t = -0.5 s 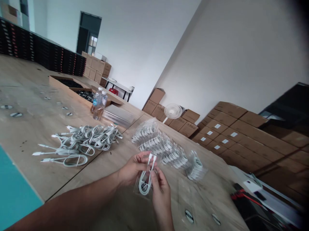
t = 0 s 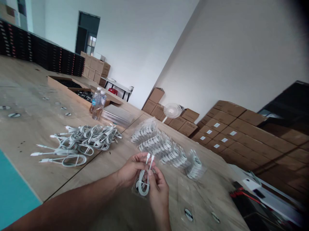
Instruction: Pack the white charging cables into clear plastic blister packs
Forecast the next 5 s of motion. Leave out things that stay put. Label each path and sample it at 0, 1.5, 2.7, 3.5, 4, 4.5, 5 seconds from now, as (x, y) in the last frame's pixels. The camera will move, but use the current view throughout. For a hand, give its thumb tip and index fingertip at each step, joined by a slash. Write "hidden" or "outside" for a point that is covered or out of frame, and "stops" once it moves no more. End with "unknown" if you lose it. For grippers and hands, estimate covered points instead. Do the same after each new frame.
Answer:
white charging cable: (145, 178) (136, 169) (142, 170) hidden hidden hidden hidden
clear plastic blister pack: (143, 178) (136, 169) (142, 171) hidden hidden hidden hidden
white charging cable: (68, 160) (68, 160) (68, 160) (68, 160) (68, 158) (151, 156) (159, 172)
left hand: (151, 169)/(152, 157) (143, 149)/(143, 148) (140, 150)/(141, 148) (137, 166)/(133, 162) unknown
right hand: (150, 169)/(150, 164) (134, 180)/(134, 177) (136, 178)/(151, 164) unknown

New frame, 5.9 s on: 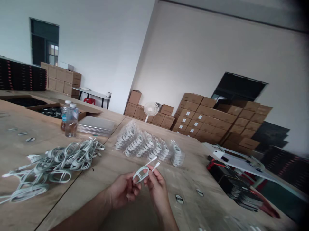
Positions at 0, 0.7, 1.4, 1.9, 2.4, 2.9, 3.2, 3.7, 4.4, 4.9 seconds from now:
white charging cable: (144, 172) (144, 173) (142, 175) (162, 175) (164, 183) (135, 185) (143, 186) (140, 190) (137, 191) (135, 192)
clear plastic blister pack: (178, 194) (178, 194) (178, 194) (178, 194) (152, 189) (128, 184) (132, 184) stops
left hand: (139, 174)/(137, 181) (137, 170)/(132, 181) (139, 170)/(135, 182) (142, 174)/(141, 181) (134, 171)/(131, 173) (130, 168)/(123, 156) (132, 166)/(132, 160) (136, 167)/(135, 163) (134, 167)/(131, 165) (133, 166)/(130, 166)
right hand: (149, 171)/(147, 166) (144, 174)/(142, 178) (150, 171)/(149, 170) (157, 172)/(155, 171) (168, 187)/(165, 191) (131, 184)/(131, 189) (140, 171)/(139, 179) (137, 174)/(138, 180) (135, 174)/(136, 184) (132, 175)/(133, 185)

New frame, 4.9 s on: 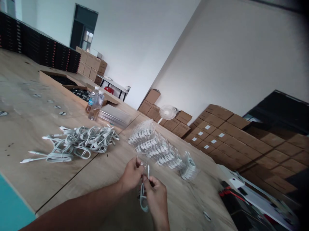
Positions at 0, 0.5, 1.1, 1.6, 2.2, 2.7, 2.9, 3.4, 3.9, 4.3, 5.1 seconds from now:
white charging cable: (144, 192) (142, 183) (145, 186) (146, 189) (142, 188) (139, 171) (139, 169) (136, 169) (138, 185) (138, 186) (143, 178)
clear plastic blister pack: (141, 183) (140, 178) (142, 181) (143, 182) (139, 183) (138, 172) (138, 170) (136, 172) (138, 186) (138, 187) (143, 180)
left hand: (145, 166)/(142, 165) (143, 159)/(137, 160) (150, 165)/(148, 162) (151, 166)/(148, 164) (148, 163)/(143, 164) (138, 152)/(134, 153) stops
right hand: (144, 175)/(143, 184) (149, 174)/(147, 176) (151, 174)/(147, 177) (149, 175)/(147, 177) (146, 175)/(144, 177) (144, 180)/(145, 177) (146, 177)/(148, 168) (141, 176)/(141, 171) (141, 175)/(141, 174) (141, 175)/(141, 173) (144, 173)/(147, 164)

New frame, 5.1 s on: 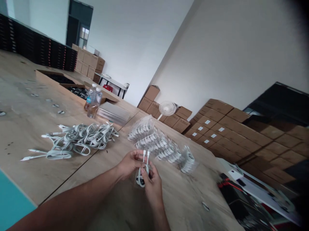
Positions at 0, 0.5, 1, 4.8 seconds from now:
white charging cable: (143, 172) (143, 173) (142, 180) hidden
clear plastic blister pack: (142, 173) (142, 174) (142, 181) hidden
white charging cable: (54, 155) (54, 155) (54, 155) (150, 160)
left hand: (147, 164)/(146, 154) (147, 167)/(147, 154) (148, 170)/(151, 163) (147, 160)/(147, 166)
right hand: (143, 167)/(146, 159) (144, 170)/(145, 160) (155, 166)/(153, 161) (150, 163)/(150, 159)

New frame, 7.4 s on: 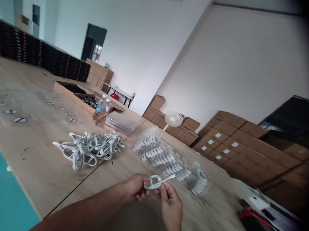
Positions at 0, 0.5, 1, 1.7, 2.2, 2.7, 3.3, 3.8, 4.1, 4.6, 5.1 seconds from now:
white charging cable: (156, 182) (160, 192) (173, 196) (162, 198) (152, 199) (159, 198) (156, 198) (157, 199) (154, 202) (151, 205) (146, 201)
clear plastic blister pack: hidden outside outside (172, 206) (142, 189) (145, 197) (147, 196) (149, 195) (149, 194) (147, 193) (143, 189)
left hand: (151, 177)/(147, 184) (156, 184)/(149, 194) (157, 190)/(152, 189) (152, 191)/(151, 192) (144, 169)/(137, 161) (150, 176)/(151, 172) (154, 174)/(152, 177) (153, 175)/(153, 165) (150, 175)/(148, 171) (154, 175)/(147, 172) (148, 172)/(142, 169)
right hand: (161, 182)/(159, 181) (176, 185)/(174, 183) (171, 181)/(167, 186) unknown

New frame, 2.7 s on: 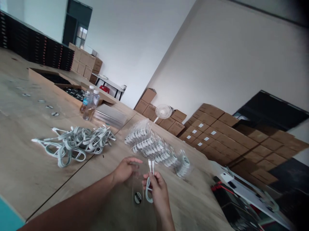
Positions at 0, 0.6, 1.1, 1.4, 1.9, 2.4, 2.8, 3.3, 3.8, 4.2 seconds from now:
white charging cable: (150, 185) (147, 185) (148, 186) (146, 188) (143, 191) (138, 188) (137, 182) (140, 181) (139, 180) (137, 182)
clear plastic blister pack: (137, 185) (138, 185) (140, 183) (140, 183) (138, 181) (135, 178) (135, 177) (136, 177) (137, 179) (135, 181)
left hand: (142, 166)/(142, 162) (145, 164)/(143, 167) (145, 165)/(144, 155) (142, 165)/(140, 161) (145, 165)/(139, 163) (140, 162)/(135, 160) (142, 162)/(137, 160) (144, 161)/(140, 155) (144, 162)/(144, 158) (143, 163)/(143, 161)
right hand: (149, 170)/(147, 175) (147, 171)/(144, 175) (147, 171)/(146, 175) (146, 171)/(145, 181) (142, 172)/(141, 182) (138, 177)/(136, 178) (142, 173)/(141, 175) (145, 171)/(142, 172) (144, 173)/(144, 161) (143, 175)/(143, 159)

